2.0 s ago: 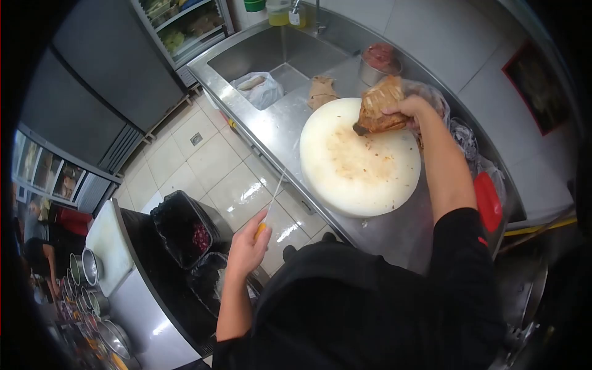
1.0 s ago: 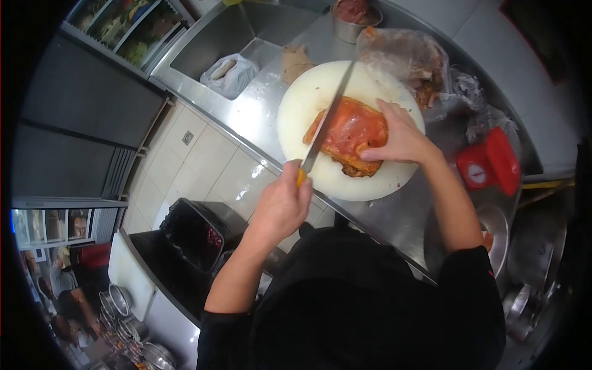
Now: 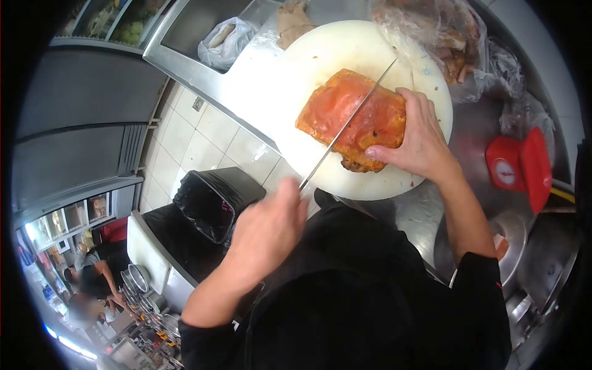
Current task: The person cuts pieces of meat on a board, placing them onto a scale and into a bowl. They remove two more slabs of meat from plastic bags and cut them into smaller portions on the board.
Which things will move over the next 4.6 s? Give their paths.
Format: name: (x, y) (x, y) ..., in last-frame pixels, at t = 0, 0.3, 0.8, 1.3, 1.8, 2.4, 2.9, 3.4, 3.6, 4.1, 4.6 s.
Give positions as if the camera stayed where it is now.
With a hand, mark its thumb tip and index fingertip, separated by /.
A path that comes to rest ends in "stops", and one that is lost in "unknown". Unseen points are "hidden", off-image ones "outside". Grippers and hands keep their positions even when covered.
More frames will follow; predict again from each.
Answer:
long knife with yellow handle: (332, 145) (318, 163) (351, 118) (323, 148) (315, 143) (323, 138) (322, 123) (335, 111) (328, 109) (331, 131) (325, 147)
orange-skinned pork slab: (354, 118) (354, 118) (354, 118) (354, 118) (354, 118) (354, 118) (355, 148) (371, 139) (368, 136) (368, 137) (363, 137)
long orange-skinned pork piece: hidden hidden hidden hidden hidden hidden (325, 94) (320, 59) stops
left hand: (304, 203)/(288, 196) (293, 222)/(275, 211) (335, 155)/(316, 148) (303, 189)/(287, 179) (282, 185)/(267, 176) (293, 179)/(282, 169) (290, 154)/(280, 139) (324, 161)/(309, 154) (320, 163)/(304, 159) (317, 189)/(302, 183) (307, 197)/(291, 191)
right hand: (377, 148)/(401, 89) (373, 149)/(397, 90) (373, 149)/(396, 88) (363, 143)/(394, 92) (321, 75)/(321, 39) (335, 75)/(324, 45) (375, 173)/(350, 123) (362, 169)/(382, 107) (361, 166)/(378, 105) (359, 164)/(376, 105) (361, 163)/(371, 108)

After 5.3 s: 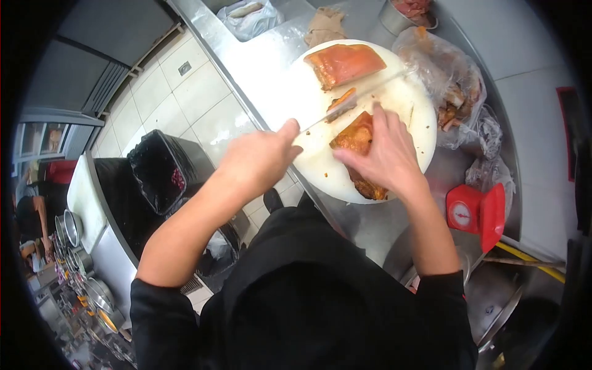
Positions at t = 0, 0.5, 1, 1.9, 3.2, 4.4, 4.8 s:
long knife with yellow handle: (331, 113) (240, 83) (315, 94) (360, 130) (334, 151) (262, 115) (317, 126)
orange-skinned pork slab: (358, 151) (369, 155) (363, 152) (362, 147) (365, 139) (374, 163) (389, 133)
left hand: (294, 150)/(281, 138) (232, 149)/(220, 141) (292, 156)/(275, 143) (330, 174)/(317, 165) (304, 186)/(297, 176) (257, 179)/(246, 164) (294, 187)/(282, 163)
right hand: (341, 150)/(376, 102) (432, 108)/(432, 104) (359, 168)/(346, 130) (358, 171)/(388, 124) (360, 165)/(385, 129) (387, 177)/(374, 135) (398, 146)/(408, 119)

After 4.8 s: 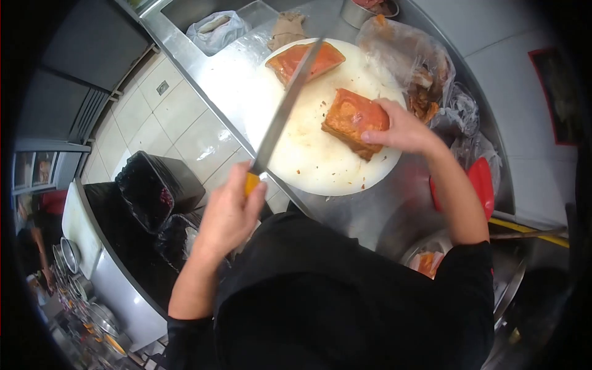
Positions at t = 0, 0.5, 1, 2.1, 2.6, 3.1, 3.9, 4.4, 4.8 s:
long knife with yellow handle: (278, 125) (340, 112) (342, 111) (325, 135) (292, 163) (319, 114) (313, 155) (312, 157) (327, 134)
orange-skinned pork slab: (356, 123) (345, 131) (344, 132) (339, 127) (349, 132) (352, 130) (339, 143) stops
small orange-skinned pork block: hidden hidden hidden hidden (322, 116) (312, 94) stops
left hand: (263, 185)/(250, 164) (315, 161)/(306, 144) (320, 157)/(309, 149) (299, 178)/(287, 166) (263, 209)/(252, 195) (295, 161)/(280, 149) (284, 209)/(270, 202) (282, 210)/(272, 201) (305, 176)/(298, 169)
right hand: (364, 134)/(373, 106) (367, 158)/(377, 125) (368, 158)/(377, 124) (340, 153)/(360, 112) (336, 150)/(369, 108) (354, 146)/(375, 111) (335, 156)/(351, 130) stops

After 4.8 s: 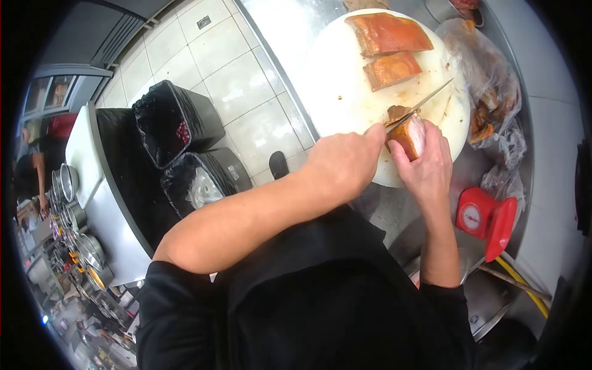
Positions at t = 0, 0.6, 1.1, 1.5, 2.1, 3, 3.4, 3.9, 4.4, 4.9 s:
long knife with yellow handle: (401, 119) (376, 108) (380, 105) (394, 110) (390, 126) (377, 130) (386, 103) (389, 132) (384, 137) (333, 168)
orange-skinned pork slab: (406, 134) (406, 145) (419, 136) (406, 126) (404, 128) (403, 130) (398, 140) (410, 128) (408, 130) (404, 131)
left hand: (363, 156)/(357, 146) (350, 134)/(340, 120) (353, 137)/(339, 122) (348, 159)/(337, 146) (345, 176)/(334, 166) (342, 173)/(333, 163) (347, 142)/(336, 130) (341, 185)/(329, 173) (340, 184)/(329, 176) (301, 207)/(294, 195)
right hand: (396, 144)/(419, 121) (400, 154)/(414, 124) (415, 155)/(422, 116) (417, 145)/(435, 122) (408, 130)/(425, 114) (405, 132)/(418, 115) (393, 155)/(411, 123) (411, 132)/(421, 115) (412, 130)/(421, 114) (408, 133)/(418, 117)

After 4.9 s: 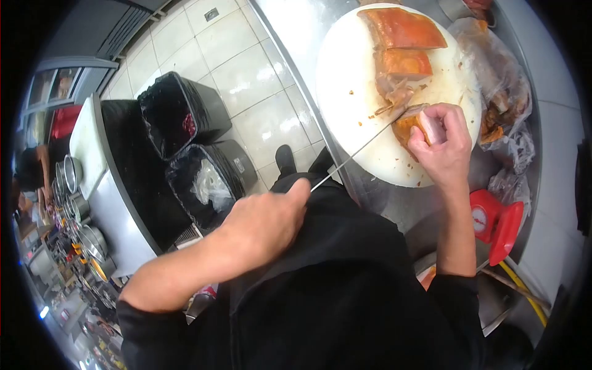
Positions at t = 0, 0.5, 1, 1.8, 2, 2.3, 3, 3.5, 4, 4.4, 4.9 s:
long knife with yellow handle: (342, 165) (371, 126) (376, 125) (386, 125) (386, 125) (386, 126) (389, 129) (380, 130) (383, 133) (319, 155) (286, 148)
orange-skinned pork slab: (416, 129) (424, 144) (489, 165) (514, 235) (514, 234) (512, 241) (524, 251) (491, 216) (440, 294) stops
bunch of pork trimmings: (396, 92) (396, 92) (396, 92) (396, 92) (396, 92) (396, 92) (396, 92) (396, 92) (396, 92) (396, 92) (369, 92)
left hand: (308, 204)/(301, 191) (344, 159)/(330, 146) (344, 159)/(328, 143) (354, 159)/(342, 142) (353, 159)/(341, 142) (353, 157)/(342, 144) (355, 158)/(341, 141) (350, 161)/(336, 144) (346, 160)/(336, 147) (272, 190)/(262, 170) (266, 189)/(263, 177)
right hand: (420, 131)/(430, 116) (436, 129)/(442, 119) (508, 169)/(486, 129) (510, 226)/(506, 234) (512, 218)/(504, 232) (516, 221)/(509, 236) (533, 253)/(533, 228) (500, 217)/(498, 191) (446, 293)/(449, 298) (465, 266)/(485, 264) (345, 103)/(385, 81)

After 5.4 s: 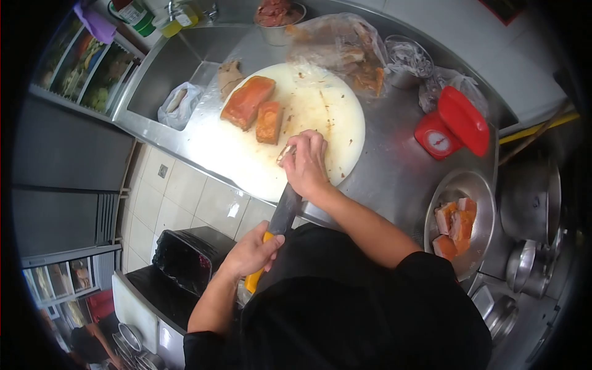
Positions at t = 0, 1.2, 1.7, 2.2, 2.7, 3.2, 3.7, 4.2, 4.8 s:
long knife with yellow handle: (284, 213) (240, 207) (265, 180) (265, 176) (262, 182) (271, 165) (253, 160) (267, 170) (268, 182)
small orange-skinned pork block: (269, 122) (289, 143) (289, 147) (289, 147) (290, 148) (288, 149) (298, 152) (302, 149) (303, 149)
left hand: (284, 237)/(276, 239) (243, 248)/(235, 240) (263, 224)/(252, 224) (259, 222)/(249, 221) (254, 229)/(241, 225) (264, 207)/(254, 203) (251, 195)/(240, 197) (259, 215)/(249, 214) (251, 227)/(245, 225)
right hand: (287, 156)/(292, 138) (295, 144)/(284, 118) (288, 157)/(285, 138) (289, 154)/(287, 140) (290, 154)/(285, 140) (289, 155)/(282, 140) (312, 149)/(293, 144) (300, 149)/(299, 134) (303, 150)/(301, 134)

